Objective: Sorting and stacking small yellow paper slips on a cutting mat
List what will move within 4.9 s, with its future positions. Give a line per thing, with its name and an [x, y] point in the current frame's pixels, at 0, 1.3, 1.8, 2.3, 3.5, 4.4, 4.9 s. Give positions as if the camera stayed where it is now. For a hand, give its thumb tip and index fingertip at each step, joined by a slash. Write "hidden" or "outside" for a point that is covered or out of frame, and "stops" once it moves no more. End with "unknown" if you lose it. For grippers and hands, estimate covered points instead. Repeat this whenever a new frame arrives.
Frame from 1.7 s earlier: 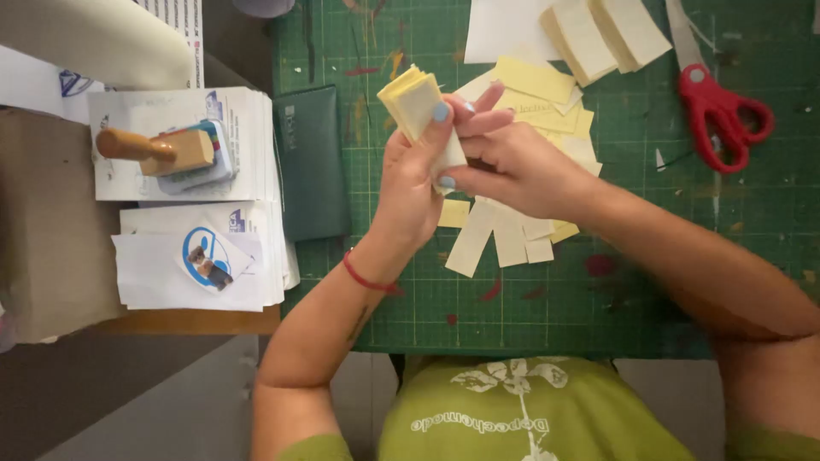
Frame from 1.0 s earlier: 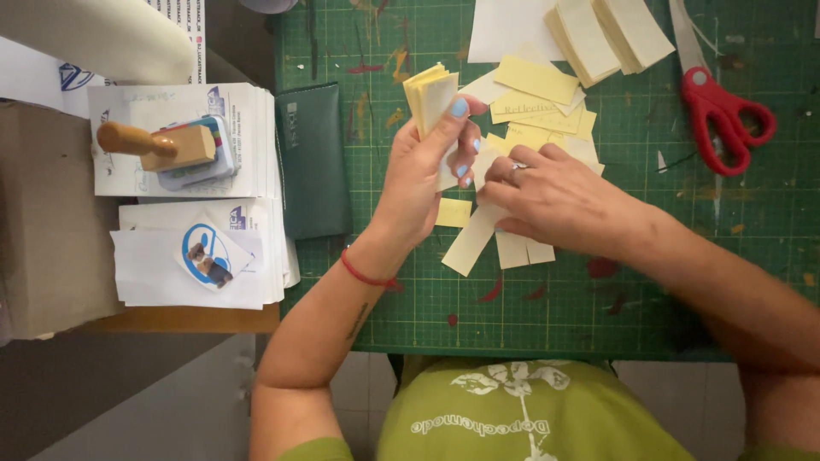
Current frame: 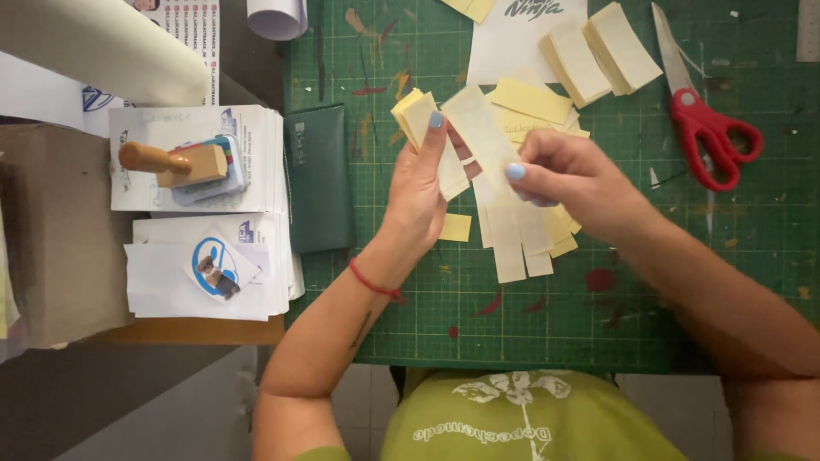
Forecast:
stack of yellow paper slips: [430, 141] [479, 164] [392, 117] [397, 119] [407, 122] [438, 141] [446, 143]
yellow paper slip: [456, 228] [456, 228] [436, 224] [430, 226] [423, 335] [505, 161] [463, 159]
left hand: [438, 109]/[467, 112] [507, 187]/[518, 209] [421, 101]/[444, 89] [428, 106]/[451, 97] [436, 110]/[458, 101] [442, 111]/[479, 120] [434, 105]/[493, 122]
right hand: [514, 174]/[519, 180] [478, 164]/[478, 162] [443, 234]/[449, 193] [451, 220]/[465, 218] [454, 390]/[423, 345] [521, 155]/[533, 105] [480, 152]/[484, 107]

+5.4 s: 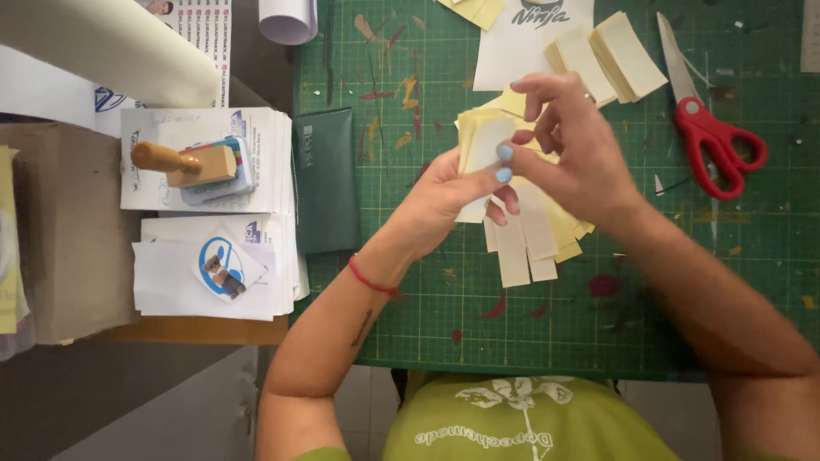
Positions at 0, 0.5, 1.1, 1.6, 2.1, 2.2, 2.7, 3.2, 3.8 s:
stack of yellow paper slips: [482, 160] [496, 182] [474, 175] [487, 160] [495, 175] [503, 185] [470, 148] [468, 151] [491, 174]
pale paper slip: [537, 227] [537, 227] [537, 227] [537, 227] [537, 227] [537, 227] [542, 227] [554, 203] [495, 187]
left hand: [509, 171]/[530, 142] [520, 201]/[548, 192] [510, 168]/[523, 165] [513, 170]/[512, 191] [521, 195]/[546, 199] [528, 205]/[525, 240] [497, 158]/[513, 161] [493, 148]/[511, 161] [522, 179]/[533, 185]
right hand: [505, 146]/[515, 93] [516, 175]/[511, 175] [464, 201]/[460, 128] [504, 170]/[474, 108] [513, 168]/[481, 162] [528, 166]/[499, 188] [538, 231]/[529, 183] [578, 177]/[577, 171] [504, 148]/[521, 101]

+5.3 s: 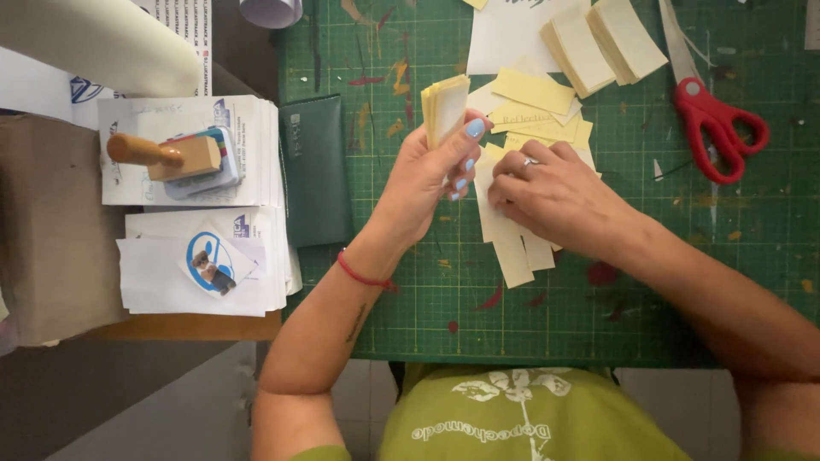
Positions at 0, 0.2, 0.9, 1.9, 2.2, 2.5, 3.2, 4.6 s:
stack of yellow paper slips: [445, 118] [445, 120] [450, 126] [489, 153] [489, 167] [471, 141] [435, 114] [471, 143]
pale paper slip: [510, 250] [510, 247] [510, 247] [487, 166] hidden hidden hidden hidden
pale paper slip: [487, 211] [487, 211] [487, 211] [487, 211] [487, 211] [487, 211] [486, 193] [480, 155]
left hand: [481, 123]/[489, 126] [478, 121]/[490, 125] [462, 107]/[493, 125] [515, 160]/[531, 174] [516, 187]/[528, 187] [490, 154]/[507, 157] [469, 117]/[476, 118] [508, 159]/[521, 141]
right hand: [505, 211]/[505, 197] [507, 197]/[506, 188] [505, 203]/[517, 194] [502, 140]/[495, 112] [498, 160]/[518, 176] [521, 110]/[500, 123] [498, 195]/[498, 147] [497, 105]/[492, 95]

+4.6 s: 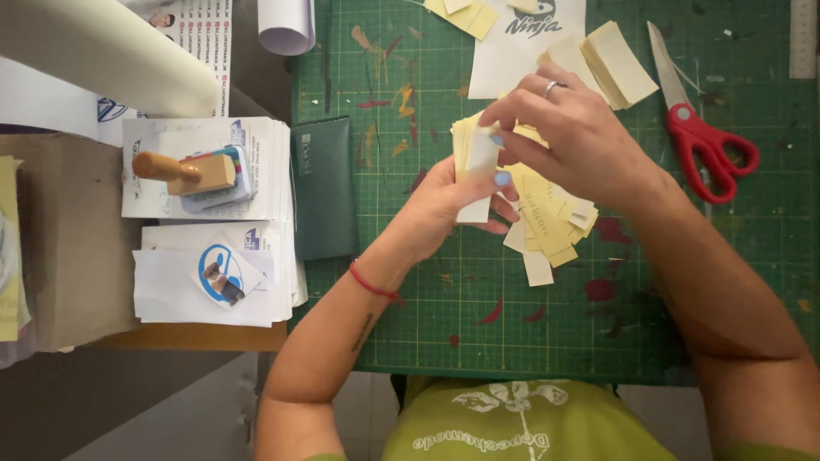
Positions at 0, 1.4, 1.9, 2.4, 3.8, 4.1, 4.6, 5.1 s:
stack of yellow paper slips: [471, 164] [423, 131] [415, 128] [465, 158] [430, 139] [446, 149] [443, 146] [457, 154]
pale paper slip: hidden [490, 194] [509, 165] [474, 174] hidden hidden hidden hidden
yellow paper slip: [527, 114] [527, 114] hidden hidden [517, 111] [509, 116] [519, 134] [481, 160]
left hand: [506, 179]/[518, 162] [454, 129]/[465, 129] [437, 120]/[454, 127] [472, 142]/[510, 162] [455, 132]/[470, 114] [470, 145]/[491, 153] [472, 140]/[481, 151] [463, 132]/[500, 154]
right hand: [496, 129]/[490, 120] [457, 160]/[460, 154] [521, 115]/[515, 110] [489, 122]/[501, 125] [514, 134]/[534, 89] [527, 111]/[542, 121] [526, 109]/[512, 113] [496, 140]/[495, 136]

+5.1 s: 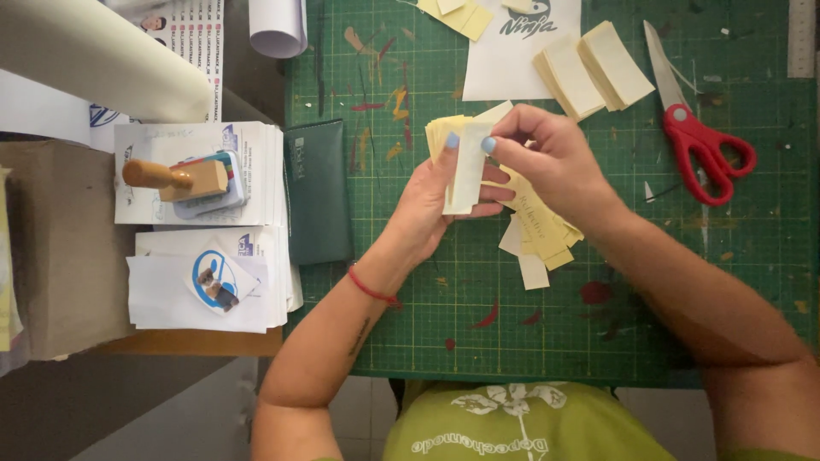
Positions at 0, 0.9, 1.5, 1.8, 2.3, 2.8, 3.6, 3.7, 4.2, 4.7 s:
stack of yellow paper slips: [448, 158] [485, 182] [478, 182] [455, 180] [422, 146] [415, 140] [430, 148] [430, 148] [440, 152] [439, 152]
pale paper slip: hidden hidden hidden hidden [531, 140] [516, 131] [531, 150] [536, 151] [536, 151] [547, 124]
left hand: [453, 136]/[492, 156] [508, 200]/[514, 198] [500, 196]/[508, 206] [486, 167]/[500, 162] [450, 143]/[461, 157] [444, 136]/[454, 150] [459, 141]/[469, 159] [459, 141]/[468, 158] [465, 146]/[477, 165] [459, 141]/[476, 161]
right hand: [488, 142]/[487, 139] [475, 183]/[481, 172] [513, 157]/[489, 147] [460, 241]/[442, 143] [535, 131]/[544, 55] [523, 130]/[511, 95] [530, 124]/[522, 109] [527, 110]/[529, 103] [525, 117]/[522, 120] [575, 83]/[583, 71]

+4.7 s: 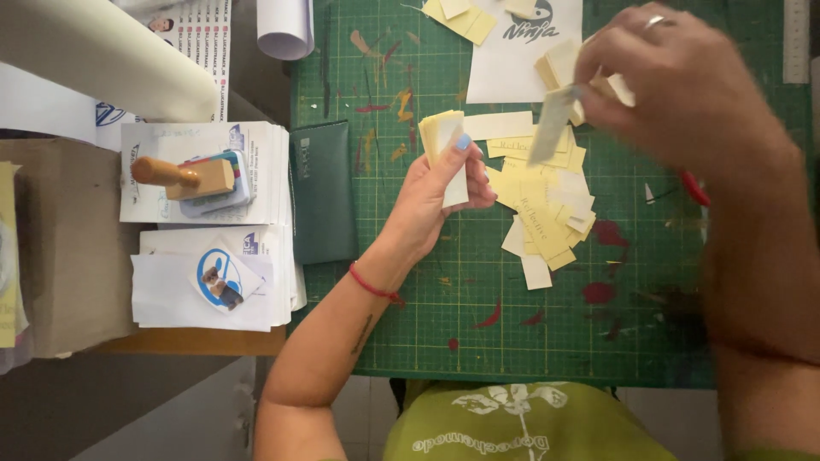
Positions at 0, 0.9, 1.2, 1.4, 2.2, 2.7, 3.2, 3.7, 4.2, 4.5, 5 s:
stack of yellow paper slips: [445, 152] [480, 180] [497, 201] [496, 206] [431, 140] [432, 141] [433, 142] [448, 149] [490, 197] [479, 176] [442, 148]
pale paper slip: [551, 125] [480, 186] hidden hidden hidden hidden hidden hidden hidden hidden hidden
pale paper slip: [497, 125] [497, 125] [497, 125] [497, 125] [491, 126] [487, 136] [485, 125] [457, 153] hidden hidden hidden
left hand: [466, 141]/[481, 162] [508, 191]/[522, 196] [524, 222]/[508, 243] [519, 234]/[503, 249] [461, 142]/[471, 139] [462, 139]/[472, 141] [453, 134]/[464, 138] [477, 143]/[491, 150] [522, 219]/[510, 240] [503, 198]/[515, 205] [471, 146]/[479, 161]
right hand: [578, 86]/[587, 74] [494, 154]/[496, 143] [498, 178]/[512, 191] [504, 173]/[507, 190] [503, 146]/[502, 109] [505, 146]/[509, 136] [490, 147]/[490, 164] [500, 142]/[512, 143] [491, 183]/[514, 195] [516, 143]/[513, 154] [515, 163]/[530, 105]

